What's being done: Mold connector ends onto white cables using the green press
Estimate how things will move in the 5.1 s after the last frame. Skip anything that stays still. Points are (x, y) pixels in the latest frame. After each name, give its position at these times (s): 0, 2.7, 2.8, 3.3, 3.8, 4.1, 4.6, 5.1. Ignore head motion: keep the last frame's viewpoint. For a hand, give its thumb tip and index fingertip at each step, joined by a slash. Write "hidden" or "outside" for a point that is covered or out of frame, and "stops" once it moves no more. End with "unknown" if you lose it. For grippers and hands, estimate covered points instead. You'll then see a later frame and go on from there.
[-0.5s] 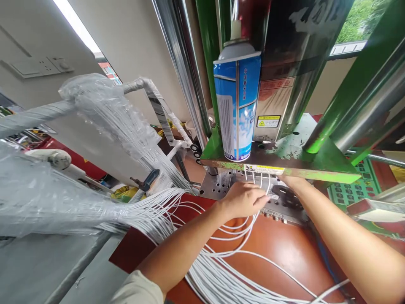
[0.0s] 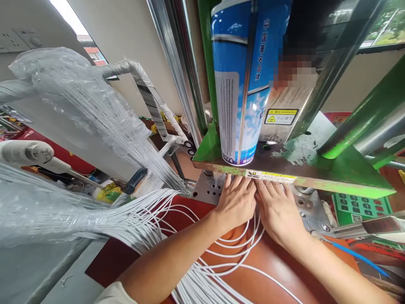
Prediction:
bunch of four white cables: (248, 235) (228, 214) stops
bunch of four white cables: hidden (192, 244) (198, 243) outside outside outside (247, 292) (246, 291)
metal connector jig bar: (278, 246) (278, 246) (278, 246) (278, 246) (278, 246) (278, 246) (274, 226) (272, 233)
left hand: (253, 193)/(256, 184) (198, 226)/(195, 226) (202, 226)/(201, 225) outside outside outside (283, 251)/(271, 251) (274, 249)/(270, 260)
right hand: (262, 193)/(255, 181) (207, 257)/(205, 239) (228, 280)/(228, 256) outside outside (310, 278)/(283, 264) (292, 249)/(285, 244) (284, 253)/(277, 246)

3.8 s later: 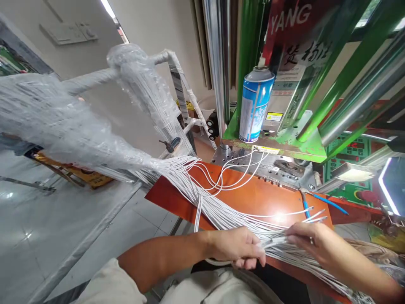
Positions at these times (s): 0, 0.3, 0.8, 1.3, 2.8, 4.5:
bunch of four white cables: (263, 246) (266, 234) (247, 208) (246, 210) (247, 210) hidden
left hand: (277, 259)/(267, 271) (294, 223)/(285, 234) (274, 189)/(267, 193) (269, 192)/(266, 198) (258, 180)/(257, 186) unknown
right hand: (280, 240)/(287, 247) (287, 193)/(273, 194) (282, 195)/(278, 193) (276, 195)/(272, 193) (275, 193)/(273, 189) (275, 194)/(272, 197)

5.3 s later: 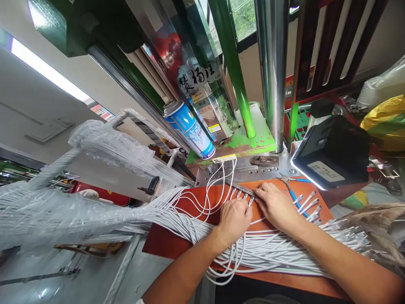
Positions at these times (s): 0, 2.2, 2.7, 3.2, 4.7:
bunch of four white cables: (218, 184) (223, 172) (222, 181) (247, 215) hidden
bunch of four white cables: (237, 236) (240, 223) (240, 223) (240, 223) (243, 227)
metal connector jig bar: hidden (235, 154) (242, 160) (251, 167) (255, 180)
left hand: (248, 208)/(247, 214) (239, 175)/(230, 170) (235, 170)/(230, 167) (244, 199)/(248, 203) (241, 234)/(248, 221)
right hand: (258, 196)/(256, 199) (240, 147)/(242, 144) unknown

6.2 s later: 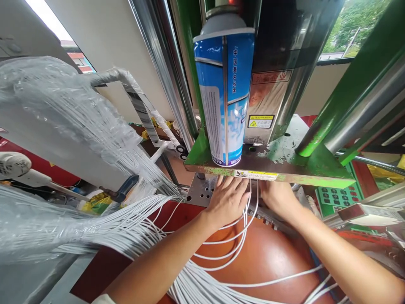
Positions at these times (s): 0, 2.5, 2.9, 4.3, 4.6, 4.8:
bunch of four white cables: (244, 221) (218, 201) stops
left hand: (247, 192)/(249, 180) outside/(171, 282) outside (239, 253)/(236, 231) unknown

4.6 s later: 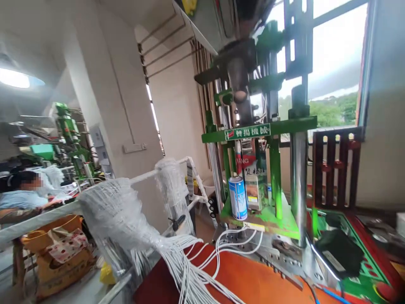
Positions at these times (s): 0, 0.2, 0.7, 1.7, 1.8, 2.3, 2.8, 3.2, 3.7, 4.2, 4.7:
bunch of four white cables: hidden outside (249, 290) outside outside outside outside outside outside outside outside
metal connector jig bar: (280, 270) (280, 270) (272, 266) (266, 273) (267, 274) (268, 272) (267, 273) (267, 272) (267, 274) stops

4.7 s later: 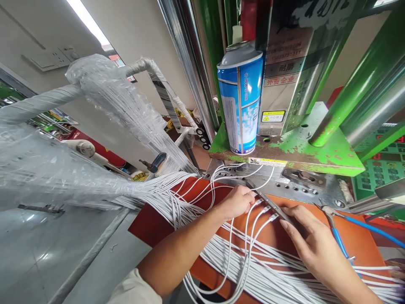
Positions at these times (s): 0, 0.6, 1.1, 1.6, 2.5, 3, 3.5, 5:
bunch of four white cables: (235, 177) (235, 177) (235, 177) (235, 177) (241, 173) (249, 174) (257, 200) hidden
bunch of four white cables: (244, 236) (248, 240) (246, 248) (245, 250) (248, 241) (248, 241) (248, 241) (243, 246)
metal connector jig bar: (273, 207) (270, 206) (267, 205) (264, 207) (271, 212) (271, 212) (271, 212) (261, 203)
metal connector jig bar: hidden hidden hidden hidden hidden hidden (275, 161) (270, 197)
left hand: (255, 195)/(252, 205) (260, 207)/(255, 210) (269, 220)/(263, 219) (267, 223)/(263, 225) (250, 179)/(250, 163) (255, 180)/(255, 174) (259, 201)/(253, 206) (268, 268)/(264, 243)
right hand: (284, 222)/(282, 216) (283, 221)/(277, 214) (279, 220)/(274, 213) (278, 220)/(273, 214) (288, 207)/(282, 198) unknown

